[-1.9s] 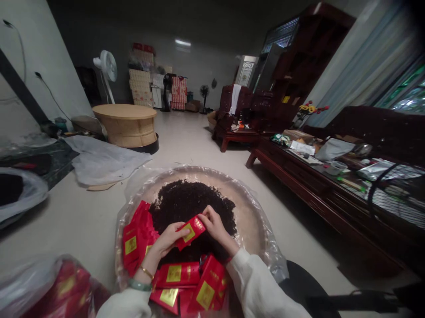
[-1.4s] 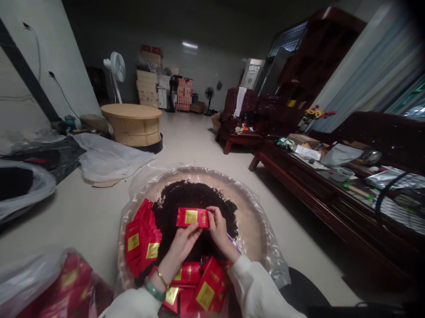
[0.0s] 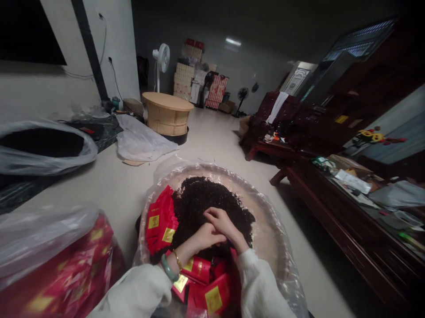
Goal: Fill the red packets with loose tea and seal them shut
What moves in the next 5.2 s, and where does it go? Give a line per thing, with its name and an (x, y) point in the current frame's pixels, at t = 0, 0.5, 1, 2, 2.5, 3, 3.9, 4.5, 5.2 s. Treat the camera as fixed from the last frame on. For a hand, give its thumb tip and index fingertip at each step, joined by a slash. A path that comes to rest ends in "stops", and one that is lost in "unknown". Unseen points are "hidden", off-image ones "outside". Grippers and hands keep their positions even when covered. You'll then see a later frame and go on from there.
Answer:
red tea packet with gold label: (195, 268) (190, 267) (193, 247) (213, 206) (212, 213) (210, 221) (204, 214) (212, 230) (203, 233)
left hand: (224, 239)/(226, 242) (180, 268)/(179, 252) (192, 232)/(197, 227) (201, 201)/(199, 195) (210, 215)/(209, 216) (212, 204)/(218, 217) (205, 202)/(209, 209) (211, 219)/(211, 216) (214, 202)/(211, 210)
right hand: (204, 213)/(202, 216) (188, 233)/(186, 236) (191, 231)/(190, 233) (222, 206)/(223, 206) (219, 207)/(218, 208) (217, 209)/(215, 213) (215, 204)/(212, 202) (211, 212)/(212, 204) (209, 211)/(206, 203)

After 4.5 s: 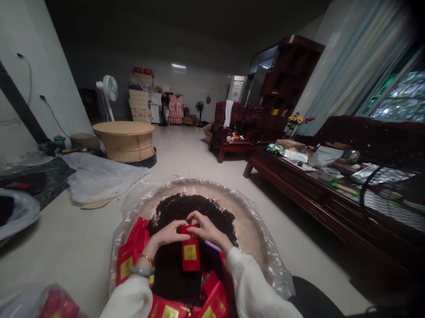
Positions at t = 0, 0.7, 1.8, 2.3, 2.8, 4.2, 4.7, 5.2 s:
red tea packet with gold label: (190, 249) (180, 257) (185, 241) (183, 238) (180, 237) stops
left hand: (189, 237)/(189, 234) (186, 219)/(188, 228) (184, 222)/(197, 233) (181, 222)/(194, 230) (178, 222)/(191, 229) (177, 222)/(188, 226) (176, 223)/(187, 226) (180, 225)/(189, 227)
right hand: (188, 230)/(188, 221) (184, 230)/(181, 223) (190, 219)/(188, 210) (189, 228)/(189, 217) (193, 250)/(185, 239) (191, 244)/(189, 224) (195, 234)/(189, 228) (183, 216)/(179, 209)

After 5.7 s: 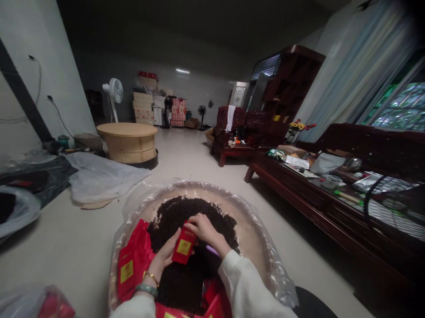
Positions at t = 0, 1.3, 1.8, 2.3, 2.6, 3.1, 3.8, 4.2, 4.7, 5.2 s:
red tea packet with gold label: (185, 245) (189, 254) (188, 246) (190, 255) (188, 255) (190, 260) (195, 264) (197, 270) (202, 280) (195, 276)
small purple heat sealer: (212, 250) (212, 250) (215, 245) (205, 231) (199, 234) (197, 236) (206, 235) (215, 252) stops
left hand: (183, 228)/(194, 234) (196, 238)/(199, 240) (198, 238)/(196, 232) (199, 245)/(198, 242) (199, 246)/(199, 243) (199, 243)/(199, 242) (199, 237)/(195, 245) (200, 239)/(194, 249) (202, 246)/(194, 239) (200, 242)/(192, 236)
right hand: (185, 226)/(186, 230) (192, 227)/(193, 233) (220, 259)/(216, 243) (207, 241)/(202, 227) (201, 243)/(197, 230) (198, 241)/(192, 235) (209, 242)/(205, 235) (194, 242)/(194, 241) (193, 255)/(195, 246) (191, 253)/(191, 254)

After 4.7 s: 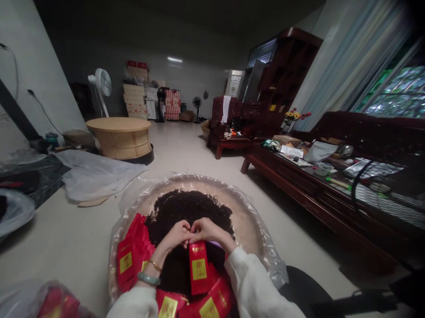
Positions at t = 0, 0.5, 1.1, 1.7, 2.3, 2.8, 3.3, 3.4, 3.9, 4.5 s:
red tea packet with gold label: (199, 267) (192, 264) (187, 245) (189, 239) (210, 258) (228, 259) (240, 257) stops
red tea packet with gold label: hidden hidden hidden hidden hidden hidden hidden hidden (182, 301) (177, 275)
left hand: (198, 236)/(190, 230) (196, 232)/(189, 227) (191, 255)/(189, 249) (187, 254)/(187, 246) (201, 272)/(202, 272) (206, 262)/(211, 268) (178, 291)/(181, 292) (171, 287)/(176, 288) (167, 296)/(169, 295) (172, 254)/(176, 257)
right hand: (190, 245)/(191, 236) (187, 243)/(188, 244) (193, 221)/(200, 227) (200, 219)/(206, 227) (219, 233)/(220, 236) (194, 240)/(193, 239) (186, 261)/(185, 258) (186, 263)/(186, 259) (184, 267)/(182, 268) (182, 247)/(179, 251)

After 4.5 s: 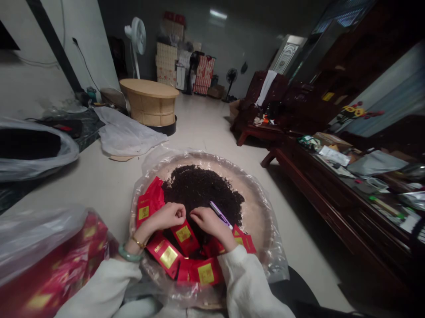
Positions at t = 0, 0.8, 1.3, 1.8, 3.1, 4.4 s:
red tea packet with gold label: (184, 236) (192, 199) (205, 199) (207, 208) (195, 223) (186, 211)
left hand: (182, 219)/(185, 222) (189, 182)/(190, 178) (198, 193)/(192, 188) (204, 211)/(202, 210) (198, 207)/(205, 216) (185, 196)/(196, 205)
right hand: (192, 216)/(188, 218) (202, 204)/(200, 204) (216, 196)/(214, 198) (217, 195)/(214, 199) (203, 211)/(198, 216) (199, 228)/(194, 222)

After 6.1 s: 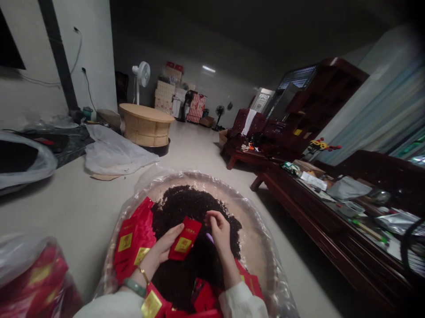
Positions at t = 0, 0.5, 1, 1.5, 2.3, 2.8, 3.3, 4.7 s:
red tea packet with gold label: (185, 240) (181, 237) (186, 244) (184, 245) (192, 237) (192, 242) (187, 240) (186, 260)
left hand: (186, 225)/(190, 228) (182, 225)/(188, 227) (190, 236)/(196, 231) (191, 235)/(195, 229) (187, 226)/(194, 219) (196, 244)/(198, 236) (197, 244)/(196, 235) (199, 257)/(197, 255)

